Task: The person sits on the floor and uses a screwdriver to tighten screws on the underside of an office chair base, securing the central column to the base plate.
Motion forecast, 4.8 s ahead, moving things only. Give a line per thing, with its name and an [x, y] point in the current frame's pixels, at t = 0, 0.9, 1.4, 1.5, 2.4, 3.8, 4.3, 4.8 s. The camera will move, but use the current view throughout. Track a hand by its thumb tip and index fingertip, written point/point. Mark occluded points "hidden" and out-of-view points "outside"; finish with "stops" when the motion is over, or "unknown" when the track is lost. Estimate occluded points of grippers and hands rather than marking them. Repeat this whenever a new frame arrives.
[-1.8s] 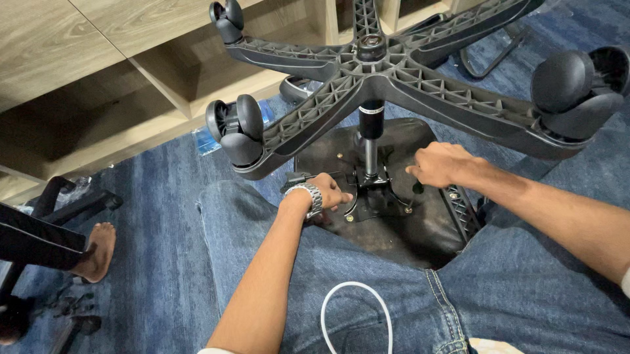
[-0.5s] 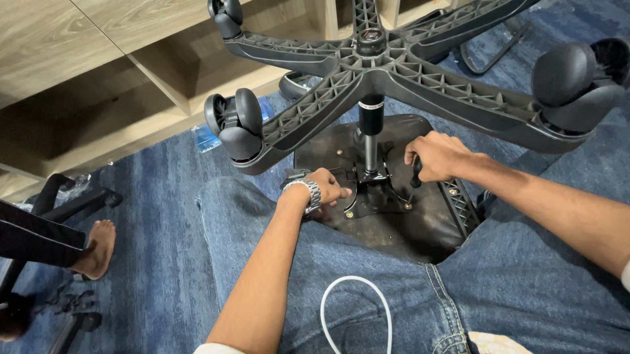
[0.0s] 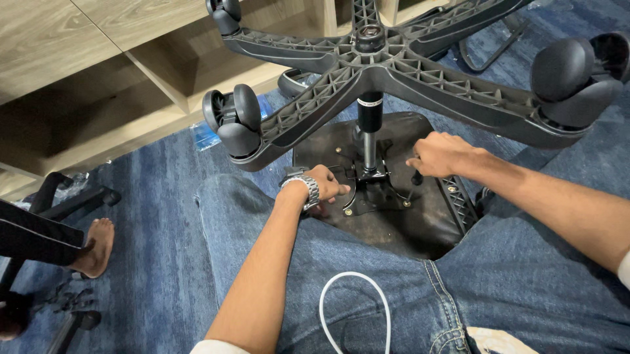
right hand: [410, 165]/[425, 163] [414, 167]/[417, 165] [422, 178]/[410, 160] [406, 170]/[414, 156] [404, 166]/[415, 157] [422, 172]/[413, 157] [405, 159]/[419, 163] [423, 173]/[409, 157]

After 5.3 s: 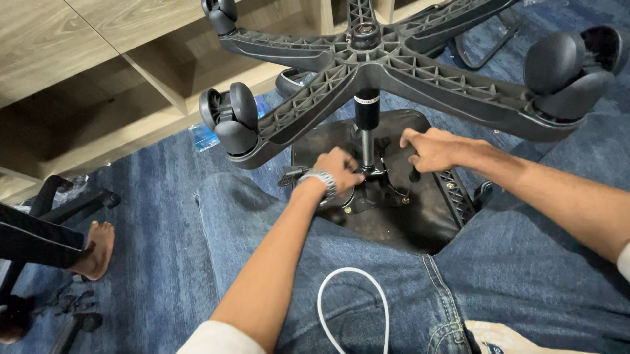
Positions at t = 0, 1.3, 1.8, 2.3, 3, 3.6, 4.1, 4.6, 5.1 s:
black-handled screwdriver: [414, 175] [420, 158] [424, 162] [418, 162] [421, 165] [413, 166] stops
left hand: [364, 179]/[351, 168] [420, 155]/[423, 140] [435, 158]/[425, 141] [429, 163]/[421, 142] [339, 165]/[331, 157] [332, 173]/[325, 176] [332, 172]/[324, 174] stops
right hand: [414, 161]/[406, 143] [601, 319]/[572, 273] [438, 169]/[434, 141] [424, 154]/[425, 141] [424, 139]/[421, 134] [407, 142]/[411, 142] [423, 148]/[413, 137] [414, 145]/[412, 132] [408, 142]/[409, 135]

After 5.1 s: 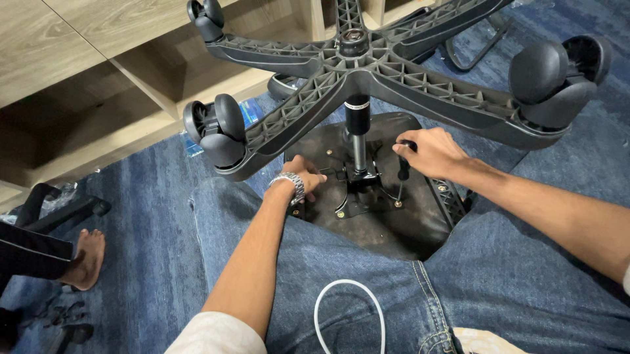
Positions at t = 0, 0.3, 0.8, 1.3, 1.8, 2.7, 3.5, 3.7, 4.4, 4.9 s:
right hand: [398, 149]/[399, 142] [407, 151]/[399, 139] [400, 148]/[399, 141] [402, 148]/[403, 142] [411, 149]/[410, 138] [411, 142]/[412, 134] [409, 144]/[405, 136] [413, 142]/[409, 132] [411, 147]/[401, 134] [407, 148]/[402, 132]

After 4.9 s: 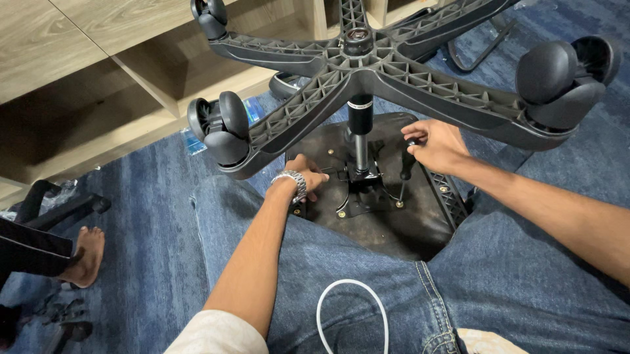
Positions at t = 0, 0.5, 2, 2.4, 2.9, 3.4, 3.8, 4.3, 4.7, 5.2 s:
left hand: [327, 177]/[318, 176] [327, 176]/[318, 175] [254, 105]/[304, 106] [259, 111]/[302, 112] stops

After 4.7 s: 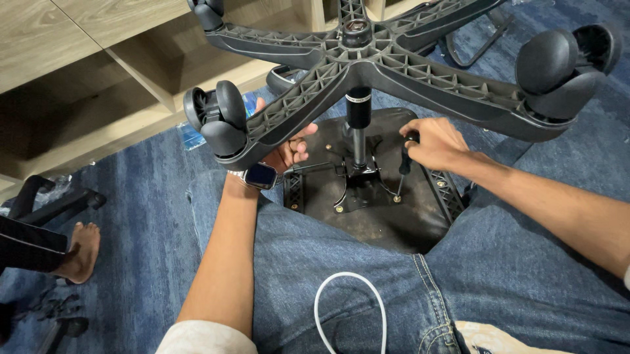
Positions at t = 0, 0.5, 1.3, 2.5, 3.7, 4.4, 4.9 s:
right hand: [409, 145]/[401, 131] [405, 148]/[404, 135] [408, 155]/[403, 142] [404, 156]/[414, 154] [407, 170]/[406, 153] [407, 165]/[412, 155] [419, 172]/[407, 155]

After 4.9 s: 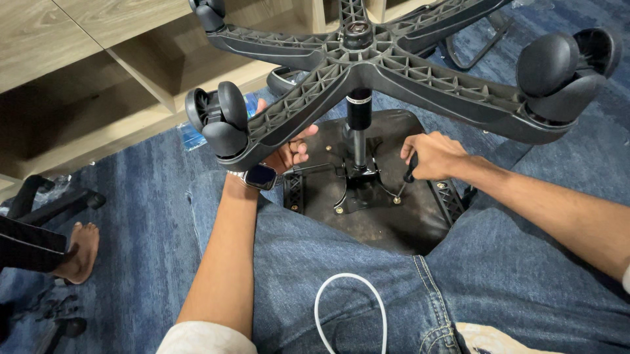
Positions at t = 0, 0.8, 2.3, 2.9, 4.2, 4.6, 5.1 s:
left hand: [257, 102]/[304, 106] [257, 103]/[303, 106] [317, 163]/[312, 161] [337, 126]/[318, 134] [302, 105]/[270, 101] [327, 145]/[311, 137] [344, 174]/[333, 164]
right hand: [419, 173]/[408, 156] [418, 174]/[408, 155] [413, 174]/[411, 154] [413, 173]/[413, 153] [413, 174]/[415, 159] [411, 171]/[413, 159] [403, 166]/[412, 153]

